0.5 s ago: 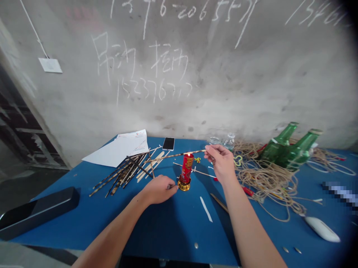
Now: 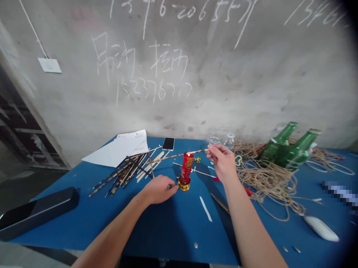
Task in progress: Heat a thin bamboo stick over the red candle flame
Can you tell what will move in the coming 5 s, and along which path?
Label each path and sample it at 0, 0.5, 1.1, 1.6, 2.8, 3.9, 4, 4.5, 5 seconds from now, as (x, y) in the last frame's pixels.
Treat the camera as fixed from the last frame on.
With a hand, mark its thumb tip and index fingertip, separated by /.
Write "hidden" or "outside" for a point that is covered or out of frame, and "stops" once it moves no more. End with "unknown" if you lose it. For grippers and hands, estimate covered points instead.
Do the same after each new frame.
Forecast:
thin scorched bamboo stick: (182, 154) (184, 154) (186, 149) (191, 151) (187, 150) (177, 153) stops
left hand: (177, 187)/(168, 195) (177, 187)/(168, 196) (177, 187)/(168, 195) (169, 169)/(168, 171) (157, 154)/(159, 151) (149, 150)/(152, 148) (148, 149)/(152, 148) stops
right hand: (208, 146)/(210, 147) (209, 145)/(212, 147) (210, 147)/(215, 149) (217, 144)/(223, 148) (215, 144)/(215, 145) (204, 152)/(205, 152) stops

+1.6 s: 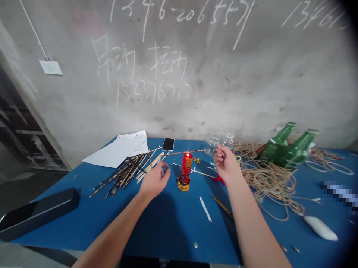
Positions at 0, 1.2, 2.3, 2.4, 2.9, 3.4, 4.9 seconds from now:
thin scorched bamboo stick: (191, 151) (186, 150) (177, 153) (177, 153) (175, 153) (174, 153) (187, 153)
left hand: (169, 170)/(168, 172) (157, 155)/(158, 151) (149, 151)/(152, 149) (148, 150)/(152, 149) (147, 149)/(150, 149) (146, 150)/(150, 148) (162, 159)/(163, 156)
right hand: (216, 145)/(222, 149) (214, 144)/(215, 146) (203, 152)/(204, 153) (202, 152)/(203, 153) (202, 153)/(202, 154) (201, 153)/(201, 153) (214, 149)/(216, 148)

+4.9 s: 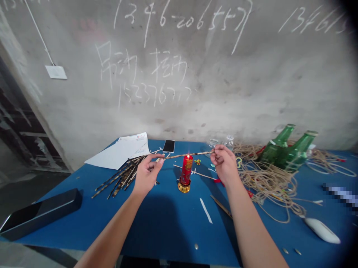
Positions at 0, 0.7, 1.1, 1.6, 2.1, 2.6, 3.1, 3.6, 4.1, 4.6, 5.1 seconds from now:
thin scorched bamboo stick: (188, 155) (190, 155) (191, 154) (192, 154) (194, 154) (196, 153) (196, 154) (194, 154) (192, 155) (188, 155) (186, 155)
right hand: (214, 151)/(216, 149) (218, 151)/(219, 149) (219, 151)/(221, 149) (221, 151)/(222, 150) (222, 151)/(224, 150) (223, 151)/(225, 150) (225, 151)/(226, 150) (222, 151)/(223, 149) (220, 152)/(221, 150) (217, 152)/(218, 150) (214, 151)/(215, 150)

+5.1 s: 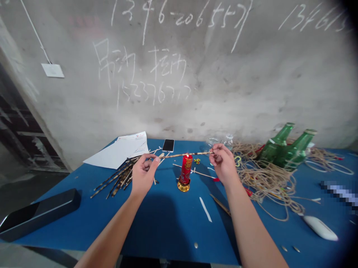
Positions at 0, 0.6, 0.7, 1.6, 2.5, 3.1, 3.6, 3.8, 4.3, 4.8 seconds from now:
thin scorched bamboo stick: (186, 154) (185, 153) (185, 153) (186, 154) (184, 154) (185, 154) (190, 153) (191, 153) (194, 154) (196, 152)
right hand: (213, 150)/(214, 149) (212, 148)/(214, 147) (212, 149)/(214, 147) (213, 151)/(214, 148) (212, 149)/(213, 149) (212, 149)/(213, 148) (216, 148)/(216, 147) (218, 148)/(219, 147) (221, 148)/(221, 147) (222, 148)/(222, 146)

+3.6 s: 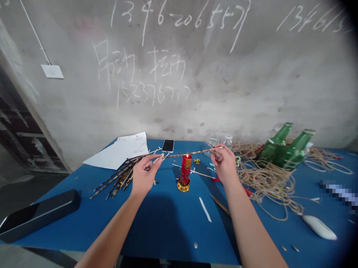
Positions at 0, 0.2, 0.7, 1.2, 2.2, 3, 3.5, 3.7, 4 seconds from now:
thin scorched bamboo stick: (189, 153) (191, 153) (194, 154) (196, 152) (197, 153) (198, 152) stops
right hand: (215, 149)/(215, 147) (217, 148)/(218, 147) (220, 148)/(220, 147) (222, 148)/(222, 147) (223, 147)/(224, 146) (225, 148)/(226, 147) stops

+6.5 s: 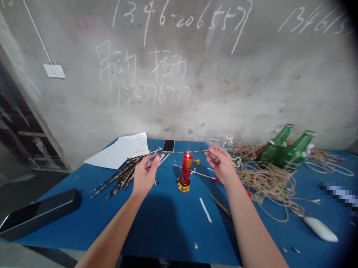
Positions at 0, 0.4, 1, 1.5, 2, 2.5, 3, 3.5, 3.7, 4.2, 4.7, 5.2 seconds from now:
thin scorched bamboo stick: (182, 152) (177, 153) (174, 154) (173, 155) (171, 154) (169, 153) (167, 153) (166, 154) (164, 153) (163, 153) (168, 152) (170, 152)
left hand: (160, 158)/(161, 158) (156, 156)/(159, 158) (154, 155)/(157, 158) (151, 154)/(155, 157) (148, 152)/(152, 156) (143, 151)/(148, 156) (141, 152)/(145, 157) (139, 151)/(143, 157) (137, 151)/(141, 156) (136, 151)/(140, 156) (139, 151)/(141, 159) (141, 151)/(145, 159)
right hand: (210, 149)/(210, 150) (203, 152)/(203, 153) (201, 154)/(201, 154) (200, 156)/(200, 156) (199, 156)/(198, 155) (199, 156)/(198, 153) (197, 156)/(196, 155) (195, 156)/(194, 154) (193, 156)/(192, 154) (192, 156)/(191, 155) (198, 154)/(197, 154) (201, 155)/(200, 153)

